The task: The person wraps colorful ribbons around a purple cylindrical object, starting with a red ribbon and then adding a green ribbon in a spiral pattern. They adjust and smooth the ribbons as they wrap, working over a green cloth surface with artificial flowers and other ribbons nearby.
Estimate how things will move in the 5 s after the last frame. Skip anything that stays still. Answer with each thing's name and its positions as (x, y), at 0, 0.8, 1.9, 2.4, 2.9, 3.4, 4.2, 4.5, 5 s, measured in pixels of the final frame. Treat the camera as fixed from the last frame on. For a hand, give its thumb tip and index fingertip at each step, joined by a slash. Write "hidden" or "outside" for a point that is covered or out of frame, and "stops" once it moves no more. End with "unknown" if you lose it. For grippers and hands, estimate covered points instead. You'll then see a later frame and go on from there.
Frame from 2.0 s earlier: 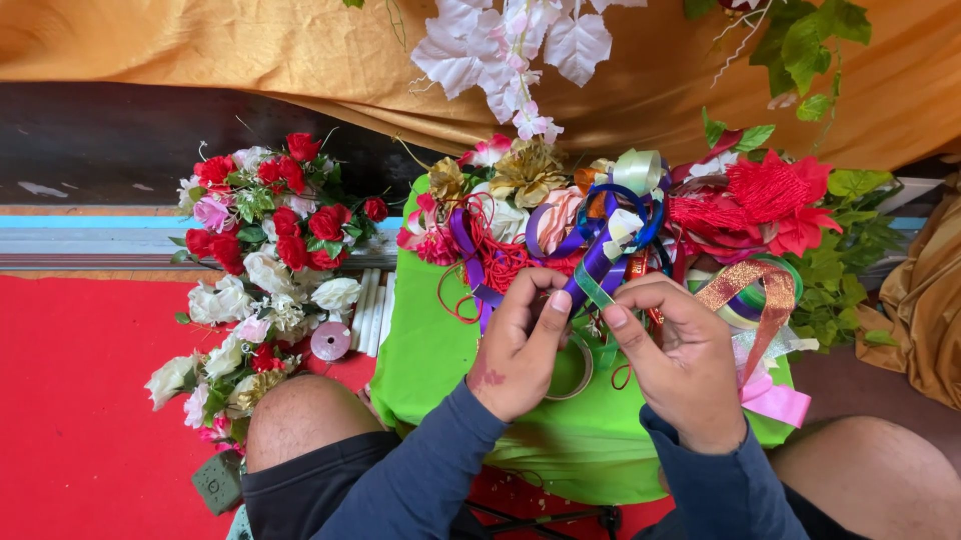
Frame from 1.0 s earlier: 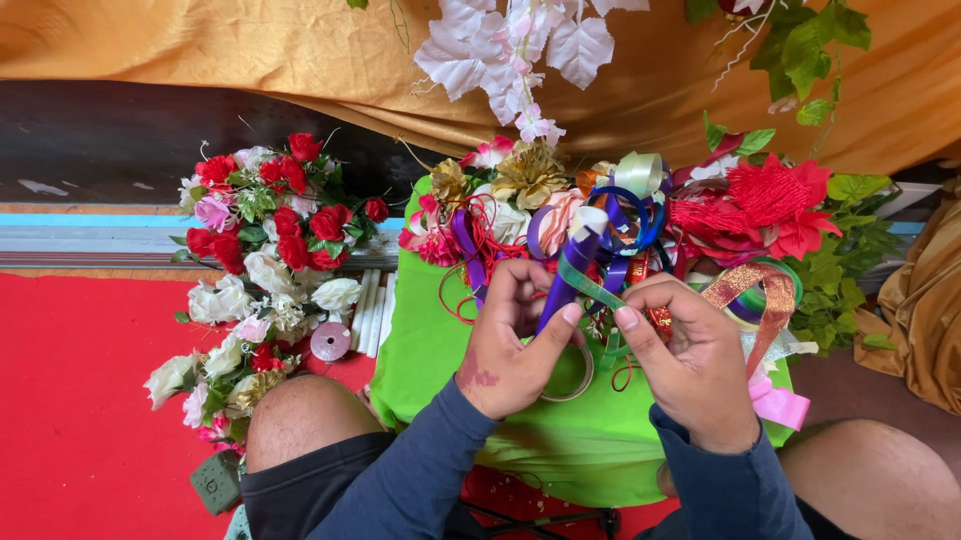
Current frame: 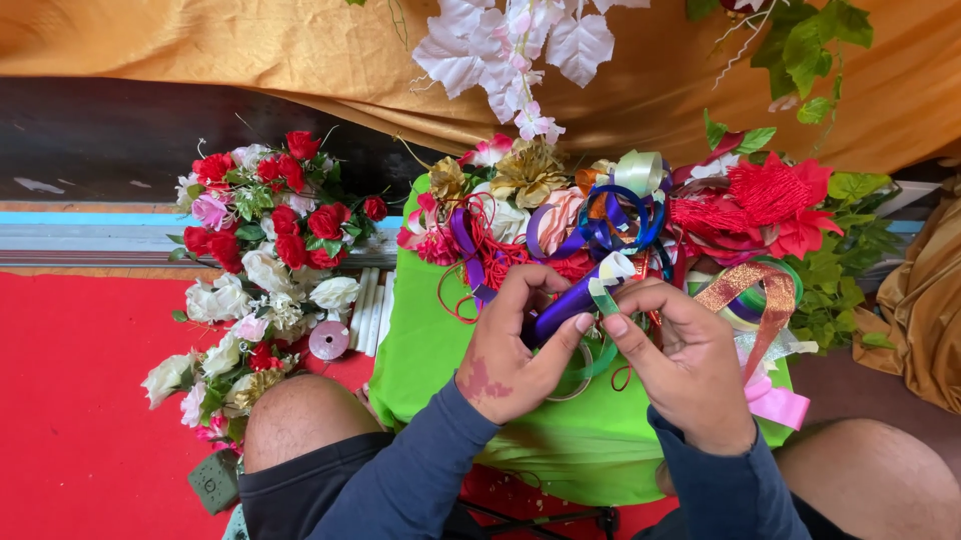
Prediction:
purple ribbon-covered tube: (563, 310) (581, 325) (576, 331) (566, 345) (573, 347) (570, 330) (555, 337) stops
green ribbon with gold edges: (605, 301) (596, 312) (589, 316) (584, 321) (584, 329) (580, 314) (574, 301) stops
left hand: (582, 320)/(563, 289) (570, 315)/(599, 310) (570, 312)/(591, 309) (561, 311)/(582, 309) (564, 314)/(613, 291) (556, 295)/(565, 301) (556, 299)/(548, 309) stops
right hand: (610, 319)/(613, 317) (609, 326)/(616, 336) (602, 327)/(612, 335) (603, 328)/(612, 333) (594, 340)/(609, 342) (585, 331)/(596, 329) (610, 327)/(624, 283) (583, 336)/(588, 286) (595, 326)/(600, 292)

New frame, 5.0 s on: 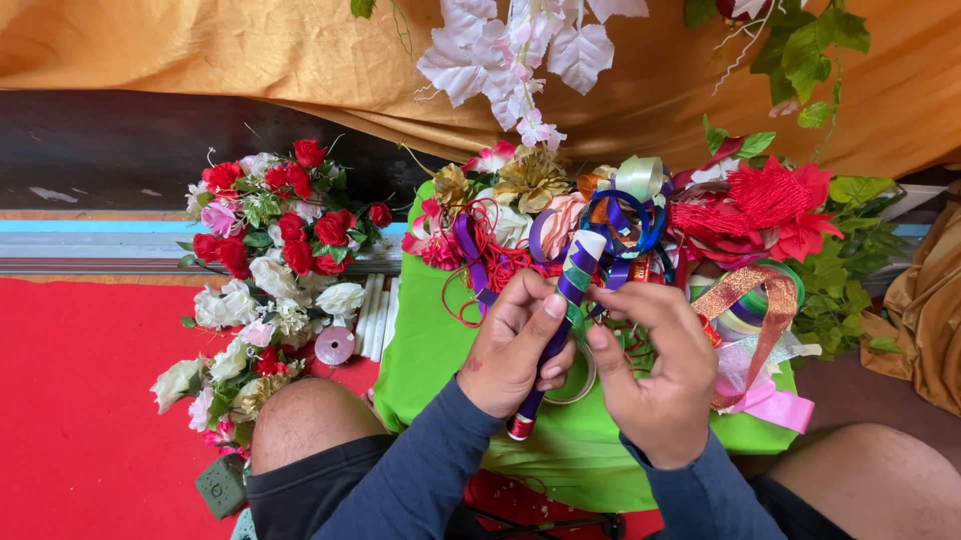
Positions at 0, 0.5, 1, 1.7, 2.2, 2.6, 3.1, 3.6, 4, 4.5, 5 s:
purple ribbon-covered tube: (557, 336) (566, 334) (572, 348) (588, 307) (586, 317) (576, 324) (581, 329) (584, 326) (595, 302) (579, 292) (590, 306)
green ribbon with gold edges: (574, 303) (587, 318) (587, 321) (616, 283) (596, 304) (586, 306) (591, 311) (592, 312) (598, 296) (587, 293) (598, 290)
left hand: (558, 300)/(548, 311) (573, 312)/(563, 311) (567, 319)/(575, 323) (588, 323)/(587, 304) (576, 315)/(590, 314) (571, 312)/(575, 325) (575, 319)/(584, 320) (565, 305)/(610, 301) (568, 314)/(594, 277) (560, 305)/(577, 299) (575, 318)/(586, 304)
right hand: (596, 329)/(601, 296) (596, 336)/(604, 340) (595, 338)/(600, 342) (604, 309)/(615, 313) (609, 319)/(615, 324) (601, 329)/(605, 334) (601, 328)/(611, 337) (589, 328)/(598, 336) (594, 315)/(590, 339) (604, 316)/(610, 319) (602, 324)/(603, 330)

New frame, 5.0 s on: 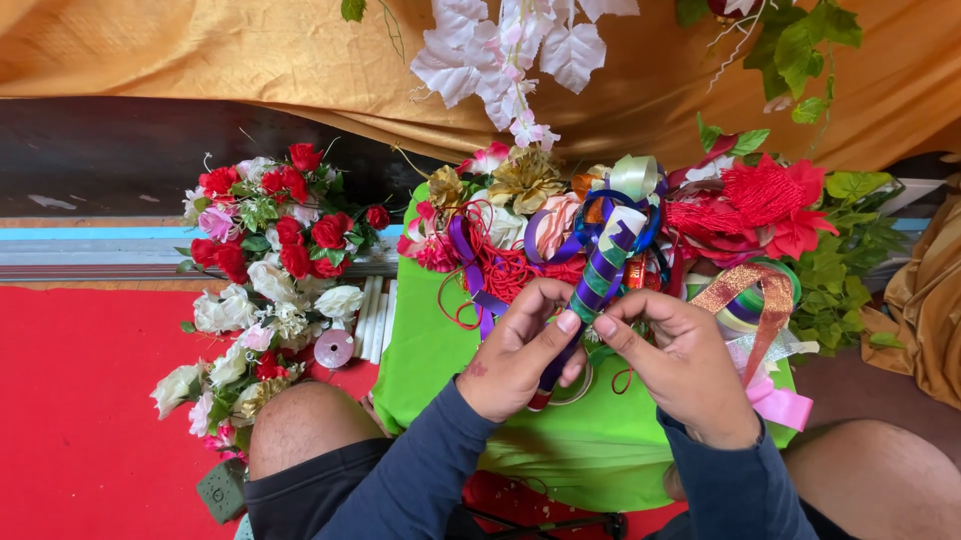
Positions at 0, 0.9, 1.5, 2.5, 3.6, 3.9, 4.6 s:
purple ribbon-covered tube: (584, 305) (593, 307) (581, 305) (591, 318) (609, 320) (567, 296) (569, 300)
green ribbon with gold edges: (592, 288) (603, 296) (587, 291) (599, 306) (615, 317) (572, 285) (574, 288)
left hand: (569, 317)/(580, 302) (567, 316)/(590, 309) (556, 308)/(575, 299) (575, 323)/(583, 331) (592, 328)/(595, 332) (554, 297)/(566, 299) (549, 304)/(571, 295)
right hand: (596, 322)/(597, 328) (589, 332)/(600, 340) (584, 329)/(586, 340) (614, 313)/(602, 328) (658, 302)/(629, 321) (582, 330)/(583, 314) (584, 338)/(586, 339)

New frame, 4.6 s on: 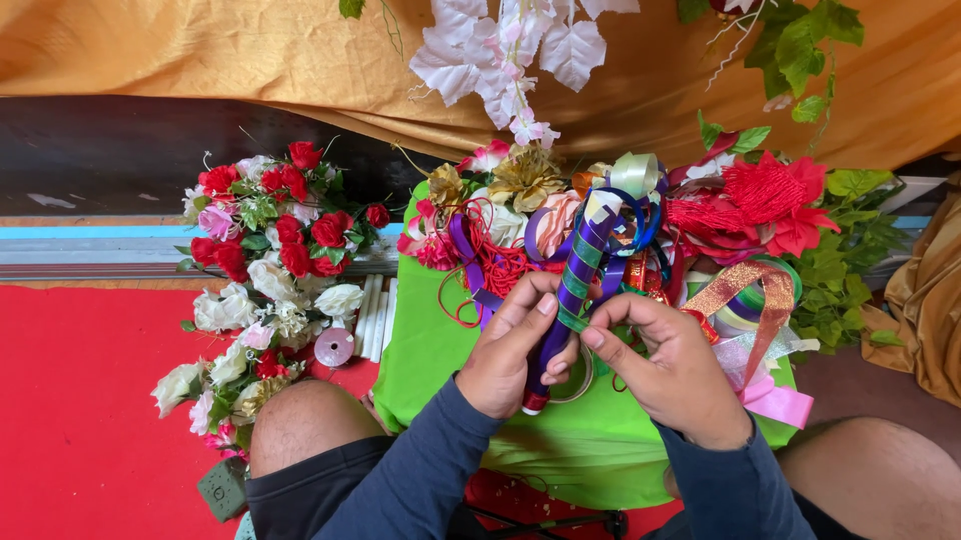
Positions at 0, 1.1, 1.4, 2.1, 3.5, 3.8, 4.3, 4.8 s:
purple ribbon-covered tube: (571, 299) (595, 297) (605, 277) (600, 281) (617, 272) (607, 265) (608, 268) (623, 280)
green ribbon with gold edges: (575, 287) (603, 288) (618, 263) (605, 272) (626, 260) (605, 269) (606, 277) (627, 277)
left hand: (550, 303)/(572, 293) (560, 303)/(570, 279) (581, 310)/(581, 284) (569, 314)/(593, 308) (595, 331)/(586, 298) (584, 329)/(587, 300) (584, 330)/(593, 296) (585, 336)/(597, 307)
right hand: (586, 337)/(587, 338) (590, 318)/(583, 308) (600, 303)/(602, 311) (598, 322)/(597, 323) (610, 308)/(612, 308) (606, 317)/(605, 319) (614, 326)/(613, 332) (596, 332)/(590, 318)

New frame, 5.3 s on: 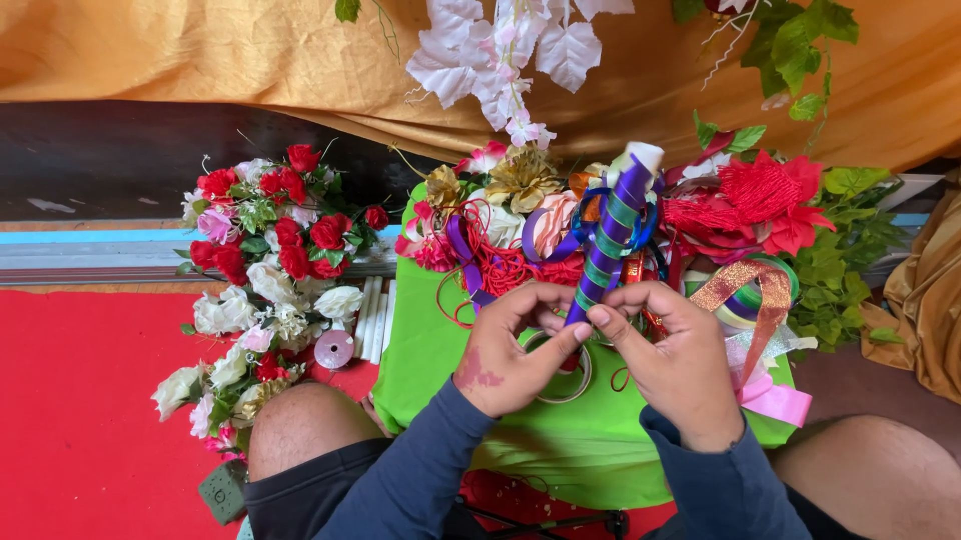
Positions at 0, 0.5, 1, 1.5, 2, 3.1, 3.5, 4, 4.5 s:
purple ribbon-covered tube: (604, 260) (600, 263) (603, 265) (593, 262) (599, 255) (599, 250) (605, 255) (590, 245) (587, 248)
green ribbon with gold edges: (605, 255) (600, 260) (605, 257) (593, 261) (597, 260) (599, 252) (605, 255) (589, 248) (585, 255)
left hand: (586, 332)/(577, 300) (577, 334)/(585, 307) (581, 335)/(590, 296) (579, 337)/(582, 297) (568, 323)/(573, 287) (571, 325)/(575, 280) (577, 338)/(576, 283) (562, 325)/(567, 271) (571, 329)/(575, 272)
right hand: (595, 309)/(602, 309) (601, 321)/(603, 324) (593, 327)/(600, 333) (591, 328)/(598, 339) (593, 325)/(597, 333) (591, 319)/(600, 327) (588, 322)/(597, 333) stops

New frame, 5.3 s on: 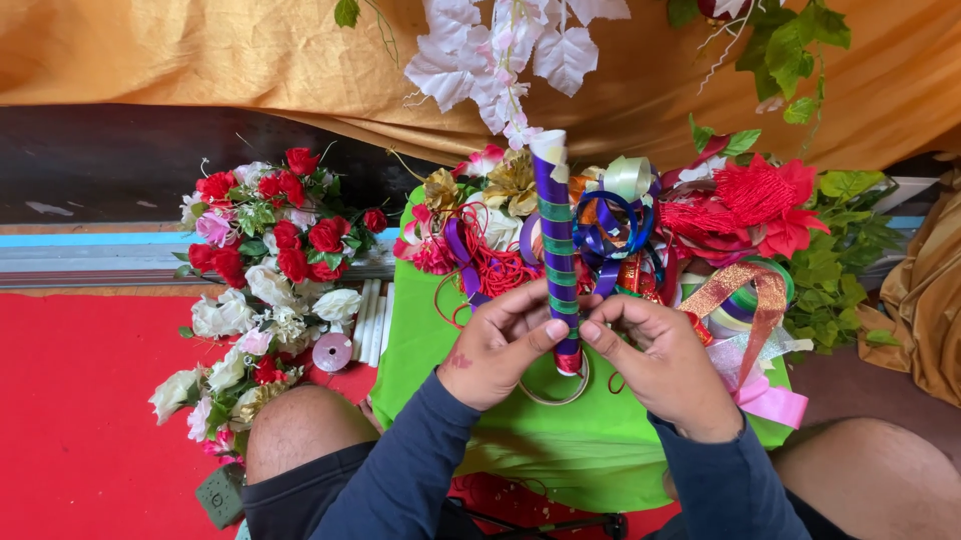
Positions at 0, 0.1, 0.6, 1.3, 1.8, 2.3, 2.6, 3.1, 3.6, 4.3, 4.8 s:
purple ribbon-covered tube: (559, 253) (569, 254) (540, 250) (490, 253) (500, 249) (497, 254) (495, 254) (501, 270) (514, 278) (495, 252) (488, 250)
green ribbon with gold edges: (559, 252) (569, 257) (540, 250) (487, 250) (498, 246) (499, 254) (497, 254) (498, 267) (514, 276) (496, 251) (488, 248)
left hand: (571, 327)/(577, 275) (562, 324)/(564, 270) (580, 331)/(573, 275) (550, 312)/(537, 249) (556, 310)/(543, 264) (566, 308)/(553, 262) (568, 308)/(555, 260) (574, 322)/(563, 276) (578, 330)/(573, 287) (561, 312)/(552, 256) (565, 308)/(550, 258)
right hand: (583, 325)/(585, 335) (587, 327)/(586, 334) (587, 323)/(595, 321) (575, 334)/(580, 302) (579, 334)/(594, 306) (577, 328)/(599, 299) (577, 325)/(598, 299) (590, 319)/(593, 311) (585, 325)/(594, 315) (582, 325)/(577, 295) (574, 321)/(577, 290)

